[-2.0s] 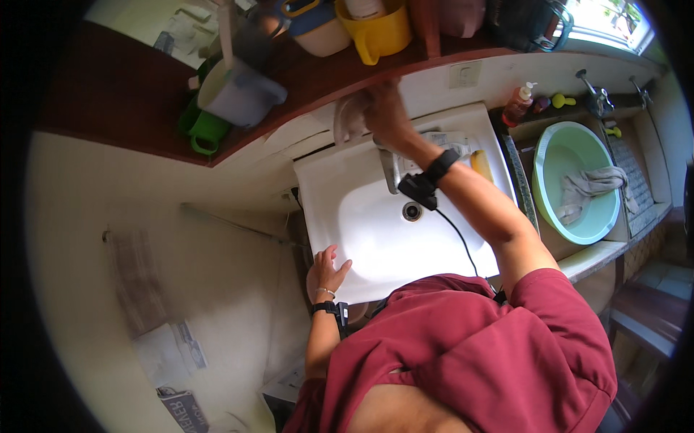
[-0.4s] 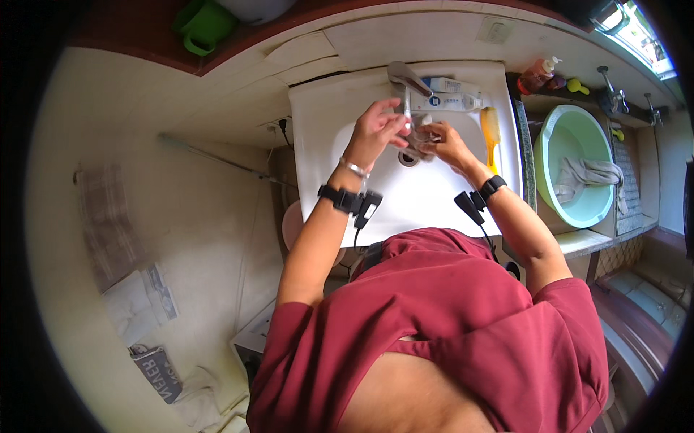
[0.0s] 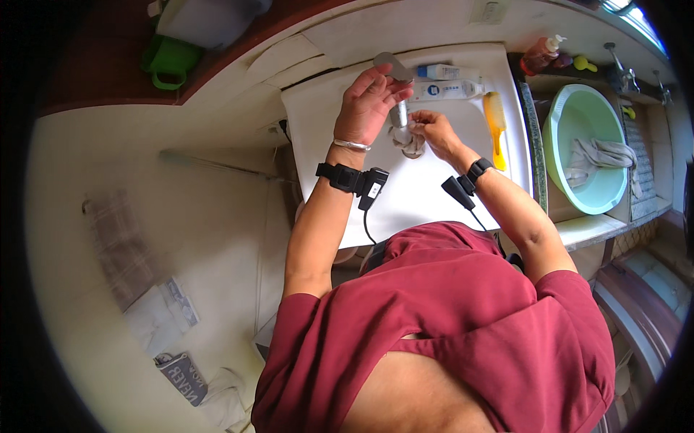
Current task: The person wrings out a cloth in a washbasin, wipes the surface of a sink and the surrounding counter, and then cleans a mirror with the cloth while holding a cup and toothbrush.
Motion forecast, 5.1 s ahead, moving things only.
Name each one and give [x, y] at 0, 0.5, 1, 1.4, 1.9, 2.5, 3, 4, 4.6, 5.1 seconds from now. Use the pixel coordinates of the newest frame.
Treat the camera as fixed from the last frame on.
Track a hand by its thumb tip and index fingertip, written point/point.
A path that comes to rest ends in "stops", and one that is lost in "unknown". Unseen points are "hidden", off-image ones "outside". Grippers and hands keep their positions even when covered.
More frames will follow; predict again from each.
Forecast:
grey cleaning cloth: [408, 139] [397, 135] [416, 146] [418, 143] [415, 143] [422, 149] [412, 138] [414, 132] [426, 166] [432, 165]
left hand: [380, 79]/[393, 70] [384, 133]/[381, 127] [422, 112]/[415, 114] [412, 133]/[409, 118] [396, 132]/[393, 123] [413, 140]/[425, 137] [395, 127]/[408, 121] [411, 124]/[414, 119] [420, 159]/[448, 167] [445, 185]/[433, 174]
right hand: [410, 121]/[405, 115] [406, 129]/[396, 116] [495, 161]/[491, 144] [448, 174]/[448, 156] [418, 124]/[418, 122] [423, 127]/[422, 131] [409, 110]/[401, 112] [413, 109]/[396, 77] [446, 139]/[418, 129] [420, 145]/[426, 157]

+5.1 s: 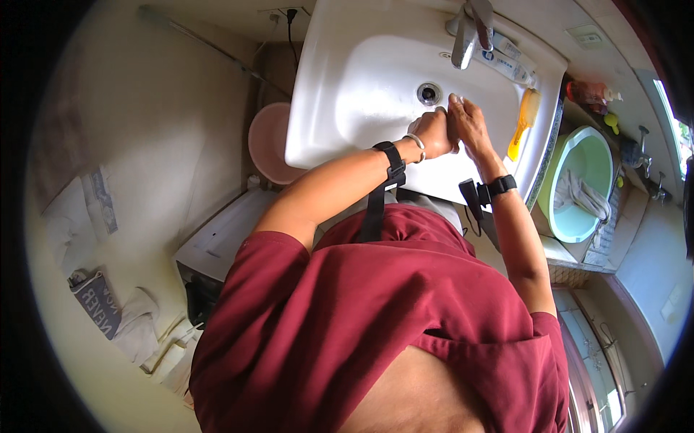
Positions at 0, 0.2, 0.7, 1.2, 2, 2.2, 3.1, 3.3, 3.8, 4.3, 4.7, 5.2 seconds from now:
grey cleaning cloth: [467, 122] [467, 122] [466, 123] [468, 150] [358, 24] [379, 23] [322, 122] [327, 123] [330, 123] [332, 113] [444, 179] [521, 178]
pair of toothpaste tubes: [506, 60] [506, 60] [506, 60] [506, 60] [489, 53] [487, 59] [417, 106] [388, 47] [382, 15] stops
left hand: [452, 147]/[444, 130] [449, 144]/[439, 128] [453, 126]/[459, 123] [479, 159]/[482, 144] [406, 46]/[403, 19] [420, 50]/[432, 31] [325, 148]/[337, 136] [330, 150]/[339, 139] [337, 148]/[345, 136] [366, 125]/[374, 112] [416, 143]/[427, 150] [484, 145]/[476, 143]
right hand: [450, 96]/[446, 111] [445, 104]/[445, 115] [550, 133]/[537, 129] [479, 168]/[474, 141] [502, 71]/[502, 40] [502, 75]/[497, 49] [425, 116]/[419, 93] [378, 45]/[375, 31] [387, 28]/[385, 5] [374, 139]/[388, 114] [446, 182]/[454, 156] [495, 207]/[518, 188]

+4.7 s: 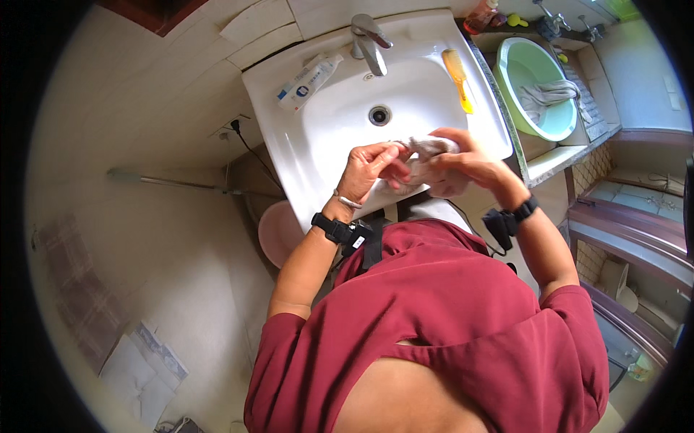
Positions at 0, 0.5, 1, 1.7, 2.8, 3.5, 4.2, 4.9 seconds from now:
grey cleaning cloth: [434, 162] [490, 121] [474, 106] [391, 40] [409, 146] [432, 77] [429, 25] [441, 21]
yellow comb: [457, 79] [457, 79] [459, 69] [398, 154] [362, 207] [410, 85] [409, 51] [409, 51]
left hand: [394, 151]/[406, 151] [447, 121]/[440, 125] [453, 108]/[444, 110] [407, 194]/[401, 198] [385, 229]/[381, 238] [414, 118]/[412, 114] [417, 58]/[415, 55] [422, 62]/[408, 55]
right hand: [437, 162]/[429, 142] [490, 159]/[495, 130] [481, 129]/[471, 114] [397, 56]/[385, 53] [434, 159]/[421, 160] [447, 89]/[439, 71] [440, 33]/[433, 27] [456, 35]/[457, 31]

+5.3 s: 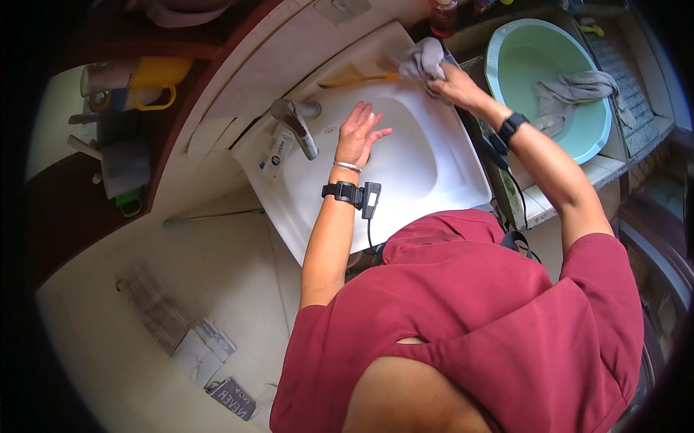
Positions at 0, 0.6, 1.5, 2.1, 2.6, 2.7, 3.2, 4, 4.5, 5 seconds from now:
grey cleaning cloth: [423, 61] [465, 160] [335, 233] [367, 239] [318, 16] outside [266, 49] [244, 59] [179, 166] [222, 86]
left hand: [371, 114]/[364, 103] [397, 128]/[392, 108] [289, 267]/[290, 260] [306, 245]/[308, 235] [291, 266]/[292, 258] [296, 268]/[297, 261] [301, 275]/[303, 269] [311, 279]/[311, 273] [323, 298]/[324, 292] [317, 286]/[317, 281]
right hand: [432, 83]/[435, 76] [476, 192]/[477, 177] [367, 244]/[349, 238] [354, 238]/[362, 212] outside outside outside [255, 21]/[230, 24] [166, 141]/[154, 149] [230, 38]/[203, 41]

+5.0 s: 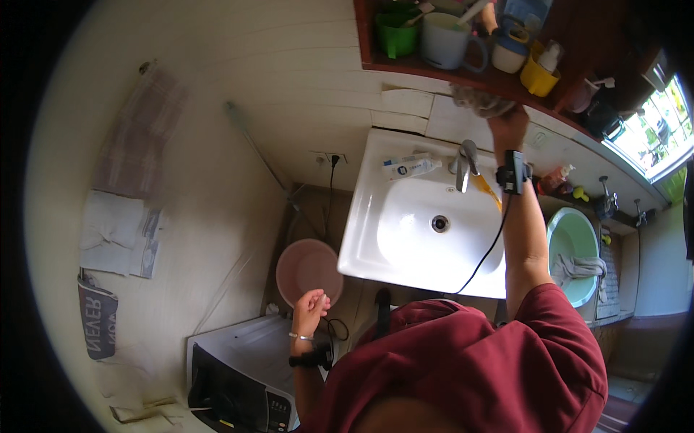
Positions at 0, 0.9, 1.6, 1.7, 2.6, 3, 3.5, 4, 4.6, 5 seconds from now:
grey cleaning cloth: [479, 101] [435, 92] [319, 190] [300, 220] [127, 130] outside outside [395, 47] [406, 107] [408, 110]
left hand: [325, 295]/[325, 291] [336, 304]/[335, 299] [291, 266]/[304, 248] [293, 254]/[314, 235] [82, 128]/[95, 95] unknown
right hand: [520, 97]/[514, 82] [466, 83]/[452, 67] [321, 144]/[301, 171] [318, 250]/[322, 240] [555, 210]/[548, 181] [590, 177]/[587, 152] [546, 165]/[547, 143] [510, 165]/[510, 149] [503, 193]/[502, 179] [494, 128]/[486, 108]

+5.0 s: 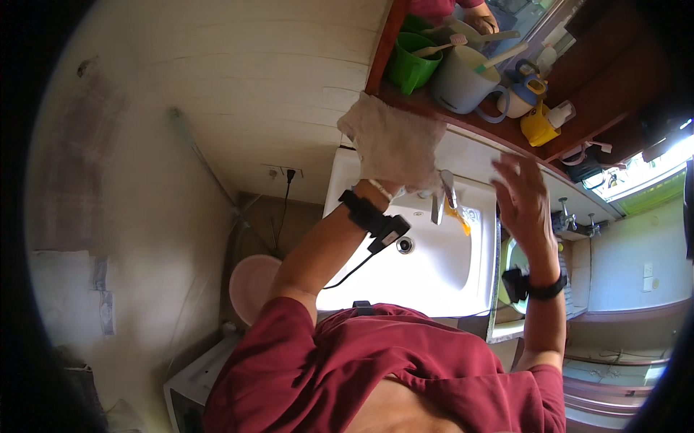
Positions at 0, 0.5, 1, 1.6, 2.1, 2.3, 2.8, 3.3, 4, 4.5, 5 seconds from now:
grey cleaning cloth: [393, 141] [292, 193] [311, 144] [401, 22] [391, 57] [423, 87] [418, 58] [414, 116] [380, 126] [382, 126] [434, 62]
green cup with toothbrush: [412, 63] [412, 63] [442, 80] [559, 258] [565, 261] [565, 268] [568, 285] [556, 282] [527, 258] [528, 264] [531, 263]
pale mug with toothbrush: [464, 80] [447, 92] [528, 108] [565, 271] [572, 262] [573, 262] [575, 292] [565, 287] [542, 258] [541, 263] [545, 266]
left hand: [430, 152]/[424, 121] [326, 211]/[308, 181] [373, 169]/[357, 119] [439, 39]/outside [432, 81]/[418, 85] [468, 110]/[460, 112] [435, 84]/[423, 77] [451, 99]/[434, 83] [399, 84]/[390, 75] [400, 80]/[384, 75] outside
right hand: [497, 183]/[496, 165] [439, 76]/[429, 51] [456, 96]/[452, 89] [556, 280]/[566, 269] [557, 278]/[566, 270] [557, 281]/[567, 274] [557, 298]/[567, 295] [543, 295]/[555, 291] [516, 274]/[528, 267] [514, 281]/[527, 272] [515, 281]/[529, 273]

